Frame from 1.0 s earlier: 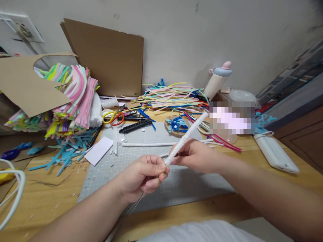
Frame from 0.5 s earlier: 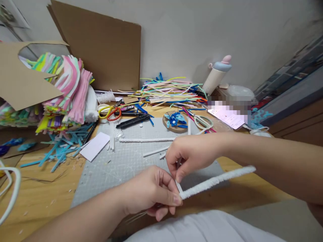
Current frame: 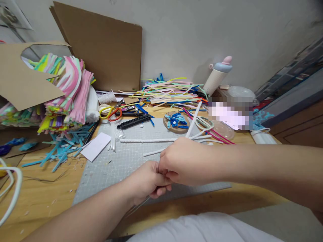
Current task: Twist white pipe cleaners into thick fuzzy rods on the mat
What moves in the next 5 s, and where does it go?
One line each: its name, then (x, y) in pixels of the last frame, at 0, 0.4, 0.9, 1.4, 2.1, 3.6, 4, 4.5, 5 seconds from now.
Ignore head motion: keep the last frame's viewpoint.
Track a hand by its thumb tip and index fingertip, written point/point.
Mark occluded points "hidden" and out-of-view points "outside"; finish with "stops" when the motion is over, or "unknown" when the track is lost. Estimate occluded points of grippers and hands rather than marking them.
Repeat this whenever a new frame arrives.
thick white fuzzy rod with wire core: (171, 183) (163, 153) (170, 160) (175, 172) (170, 167) (174, 166) (167, 154) (172, 169) (179, 185)
white pipe cleaner: (189, 134) (206, 142) (194, 139) (191, 147) (195, 144) (198, 143) (191, 146) (169, 160) (171, 181)
left hand: (174, 183)/(171, 185) (166, 157)/(160, 162) (171, 168)/(170, 176) (175, 178)/(168, 181) (176, 171)/(167, 174) (176, 170)/(172, 179) (168, 162)/(166, 170) (171, 174)/(169, 186) (180, 192)/(176, 200)
right hand: (170, 173)/(173, 175) (174, 159)/(171, 164) (166, 162)/(166, 157) (180, 179)/(173, 170) (178, 162)/(174, 166) (182, 160)/(180, 167) (194, 151)/(190, 147) (169, 160)/(169, 164) (168, 178)/(174, 180)

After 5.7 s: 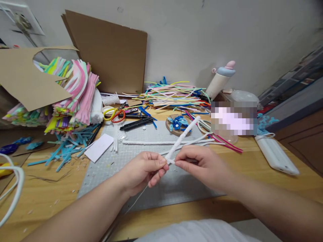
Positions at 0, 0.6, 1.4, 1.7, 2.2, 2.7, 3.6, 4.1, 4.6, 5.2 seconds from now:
thick white fuzzy rod with wire core: (168, 157) (183, 194) (164, 151) (161, 151) (161, 150) (172, 164) (214, 162) (193, 154) (179, 150) (186, 142)
white pipe cleaner: (174, 162) (176, 183) (171, 159) (189, 163) (188, 160) (185, 158) (197, 143) (211, 114) (196, 111) (192, 102)
left hand: (170, 161)/(168, 170) (186, 200)/(179, 211) (168, 156)/(165, 163) (162, 156)/(160, 163) (164, 153)/(160, 159) (168, 172)/(171, 176) (211, 168)/(206, 176) (186, 154)/(184, 160) (173, 147)/(175, 153) (181, 142)/(184, 137)
right hand: (176, 164)/(176, 168) (173, 179)/(176, 177) (171, 159)/(167, 159) (167, 158)/(163, 161) (171, 161)/(163, 162) (171, 163)/(171, 166) (216, 166)/(205, 152) (203, 158)/(193, 154) (183, 150)/(178, 150) (188, 143)/(186, 143)

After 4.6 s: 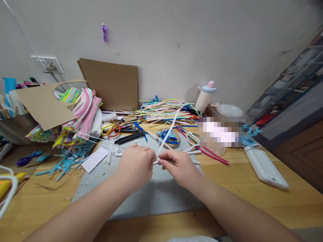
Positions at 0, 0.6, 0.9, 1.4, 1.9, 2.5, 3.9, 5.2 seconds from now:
thick white fuzzy rod with wire core: (156, 161) (162, 154) (159, 158) (158, 163) (157, 166) (157, 160) (157, 162) (155, 163)
white pipe cleaner: (171, 128) (166, 121) (162, 130) (173, 130) (180, 140) (164, 142) (172, 145) (171, 124)
left hand: (151, 159)/(154, 164) (154, 154)/(155, 150) (158, 159)/(158, 156) (158, 163)/(159, 160) (158, 162)/(155, 165) (156, 159)/(155, 163) (156, 159)/(152, 162) (155, 158)/(153, 160)
right hand: (160, 161)/(157, 161) (162, 155)/(162, 155) (161, 157)/(160, 158) (159, 163)/(158, 163) (158, 166)/(157, 166) (157, 162)/(158, 167) (155, 165)/(156, 167) (155, 165)/(157, 163)

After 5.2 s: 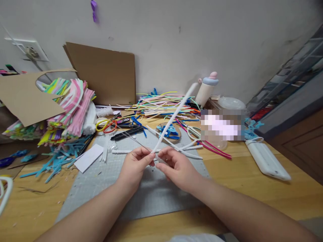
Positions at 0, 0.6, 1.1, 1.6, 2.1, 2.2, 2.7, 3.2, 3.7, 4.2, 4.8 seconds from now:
white pipe cleaner: (173, 117) (162, 120) (179, 141) (171, 122) (177, 125) (185, 131) (176, 121) (171, 124) (178, 140) (168, 125) (175, 129)
left hand: (157, 155)/(154, 157) (159, 157)/(157, 153) (159, 158)/(156, 159) (159, 156)/(157, 155) (160, 158)/(157, 155) (160, 159)/(157, 158) (158, 155)/(156, 153) (159, 156)/(156, 153) (157, 156)/(154, 157) (159, 156)/(156, 151) (156, 154)/(151, 155)
right hand: (157, 163)/(159, 161) (162, 161)/(162, 167) (160, 163)/(159, 170) (162, 161)/(160, 164) (159, 160)/(163, 169) (158, 160)/(161, 169) (163, 162)/(158, 162) (161, 160)/(161, 165) (158, 160)/(158, 162) (163, 160)/(157, 160) (158, 161)/(156, 158)

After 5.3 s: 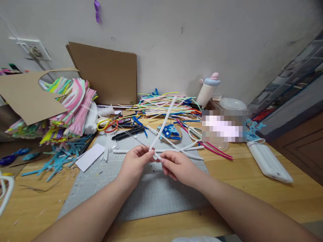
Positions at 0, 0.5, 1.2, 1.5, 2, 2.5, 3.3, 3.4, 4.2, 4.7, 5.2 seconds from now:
white pipe cleaner: (164, 123) (158, 133) (165, 127) (176, 128) (174, 129) (153, 131) (179, 136) (179, 137) (162, 125) (157, 125) (152, 127)
left hand: (157, 151)/(155, 152) (158, 152)/(154, 158) (162, 156)/(161, 153) (161, 157)/(163, 158) (161, 155)/(159, 158) (159, 153)/(157, 147) (160, 154)/(157, 156) (160, 154)/(157, 155) (161, 157)/(158, 152) (160, 156)/(156, 154) (158, 153)/(155, 153)
right hand: (159, 160)/(159, 165) (158, 161)/(158, 168) (159, 159)/(159, 166) (160, 158)/(161, 166) (160, 159)/(160, 163) (163, 157)/(164, 161) (160, 159)/(160, 160) (158, 163)/(161, 161) (160, 159)/(165, 168) (165, 160)/(165, 166) (165, 158)/(165, 164)

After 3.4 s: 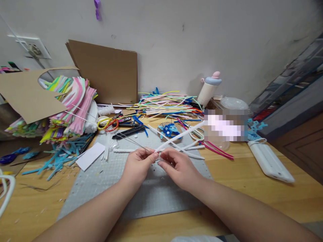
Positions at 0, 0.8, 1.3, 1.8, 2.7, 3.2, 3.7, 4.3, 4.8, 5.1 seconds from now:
white pipe cleaner: (180, 136) (163, 124) (158, 124) (152, 126) (150, 128) (169, 133) (164, 131) (161, 126) (155, 126) (154, 127)
right hand: (159, 162)/(161, 161) (161, 159)/(166, 167) (165, 159)/(166, 165) (166, 157)/(166, 163) (164, 159)/(160, 160) (165, 159)/(162, 160) (165, 159)/(161, 158) (162, 158)/(163, 163) (165, 160)/(160, 160) (165, 158)/(166, 162)

